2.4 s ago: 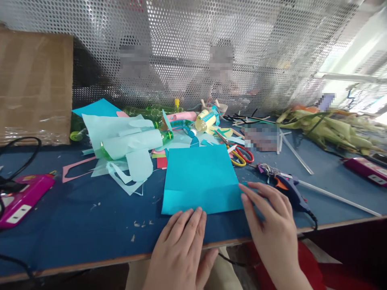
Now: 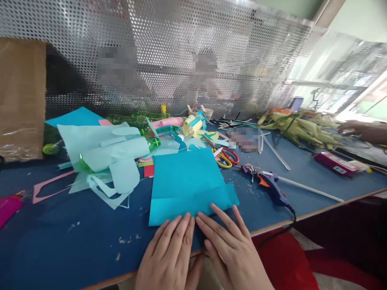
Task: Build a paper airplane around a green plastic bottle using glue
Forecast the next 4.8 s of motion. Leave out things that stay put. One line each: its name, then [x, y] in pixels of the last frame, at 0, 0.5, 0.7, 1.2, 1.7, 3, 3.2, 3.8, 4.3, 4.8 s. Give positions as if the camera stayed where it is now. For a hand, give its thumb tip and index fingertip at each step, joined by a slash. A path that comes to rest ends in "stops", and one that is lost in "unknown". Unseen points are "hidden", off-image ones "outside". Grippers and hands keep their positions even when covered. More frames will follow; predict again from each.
folded bright blue paper sheet: [189, 186] [187, 186] [188, 185] [188, 186] [190, 187] [173, 165] [165, 157] [161, 165] [158, 166] [157, 165]
left hand: [195, 249]/[196, 221] [197, 250]/[195, 220] [196, 249]/[196, 219] [193, 256]/[184, 221] [168, 259]/[164, 230] [186, 204]/[179, 184] [189, 191]/[183, 179] [185, 204]/[187, 181] stops
right hand: [206, 241]/[194, 220] [222, 232]/[208, 213] [229, 229]/[214, 211] [240, 230]/[228, 211] [244, 235]/[232, 214] [224, 166]/[220, 154] [207, 143]/[201, 133] [215, 158]/[217, 153] [215, 157]/[206, 146] [206, 166]/[204, 159]

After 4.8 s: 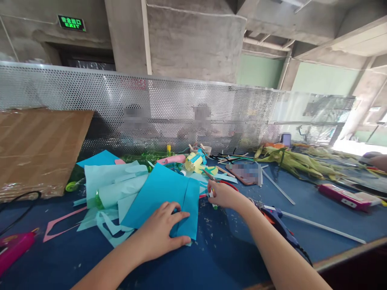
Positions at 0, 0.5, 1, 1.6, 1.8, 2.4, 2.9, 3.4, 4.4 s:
folded bright blue paper sheet: [165, 198] [166, 198] [164, 201] [160, 195] [172, 200] [178, 180] [169, 188] [136, 170] [126, 184]
red and yellow handled scissors: [229, 185] [219, 194] [218, 191] [207, 188] [204, 184] [218, 170] [209, 180] [184, 197] hidden
left hand: [191, 240]/[191, 215] [192, 240]/[191, 217] [194, 237]/[192, 218] [182, 201]/[186, 211] [198, 225]/[203, 217] [189, 204]/[186, 193] [186, 203]/[183, 195] [161, 186]/[159, 184] [150, 181]/[148, 180]
right hand: [211, 200]/[208, 193] [211, 180]/[209, 175] [218, 194]/[224, 196] [195, 183]/[202, 189] [192, 190]/[203, 186] [202, 173]/[213, 173] [194, 185]/[205, 182] [198, 176]/[186, 203] [187, 192]/[173, 233]

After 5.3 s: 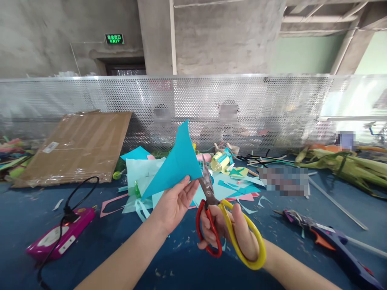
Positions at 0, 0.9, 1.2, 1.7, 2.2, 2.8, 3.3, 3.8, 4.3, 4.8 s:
folded bright blue paper sheet: [178, 165] [177, 163] [175, 163] [171, 161] [177, 164] [179, 167] [176, 166] [179, 162] [184, 170] [183, 170]
left hand: [187, 179]/[186, 177] [187, 179]/[184, 176] [186, 179]/[183, 176] [186, 177]/[182, 175] [193, 182]/[192, 180] [193, 183]/[192, 181] [193, 183]/[192, 176] [186, 175]/[182, 167] [190, 179]/[190, 171] [190, 179]/[190, 167]

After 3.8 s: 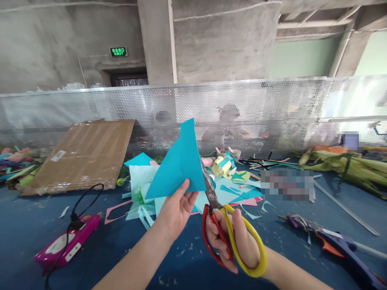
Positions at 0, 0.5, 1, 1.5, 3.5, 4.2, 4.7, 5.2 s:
folded bright blue paper sheet: [181, 168] [186, 175] [186, 176] [180, 179] [193, 167] [195, 179] [196, 183] [196, 182]
red and yellow handled scissors: [221, 219] [224, 218] [227, 219] [228, 219] hidden [235, 207] [235, 210] [236, 210]
left hand: [188, 181]/[185, 173] [193, 185]/[193, 176] [192, 185]/[192, 173] [194, 186]/[197, 182] [175, 143]/[172, 145] [178, 154]/[176, 154] [177, 157]/[179, 158] [176, 157]/[178, 158]
right hand: [235, 204]/[213, 231] [241, 206]/[213, 232] [245, 205]/[216, 233] [244, 197]/[216, 231] unknown

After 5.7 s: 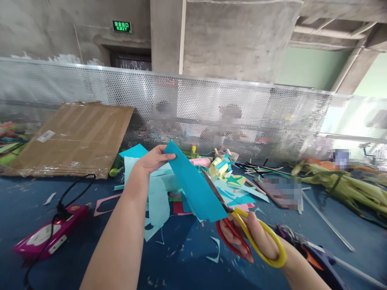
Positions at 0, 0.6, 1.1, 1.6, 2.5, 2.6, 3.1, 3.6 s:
folded bright blue paper sheet: [195, 185] [194, 186] [195, 187] [197, 190] [198, 193] stops
left hand: [175, 157]/[177, 157] [176, 155]/[178, 155] [179, 157]/[180, 157] [181, 160]/[182, 161] [185, 161]/[186, 162] [184, 162]/[185, 162] [184, 160]/[184, 161] [183, 159]/[183, 160]
right hand: [252, 211]/[235, 239] [251, 214]/[236, 239] [250, 210]/[223, 239] [250, 209]/[212, 236] [246, 204]/[228, 241] [249, 205]/[231, 240] [252, 214]/[234, 244] [250, 215]/[235, 241]

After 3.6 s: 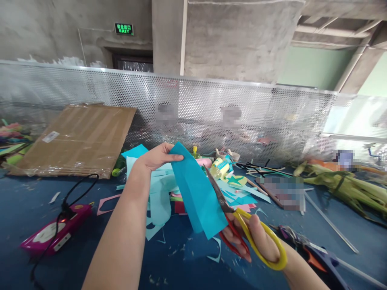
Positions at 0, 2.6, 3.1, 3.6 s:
folded bright blue paper sheet: [198, 193] [204, 197] [204, 198] [208, 202]
left hand: [184, 159]/[184, 161] [188, 164]/[190, 163] [188, 164]/[190, 164] [195, 167]/[197, 166]
right hand: [250, 214]/[236, 240] [260, 218]/[243, 245] [259, 219]/[242, 247] unknown

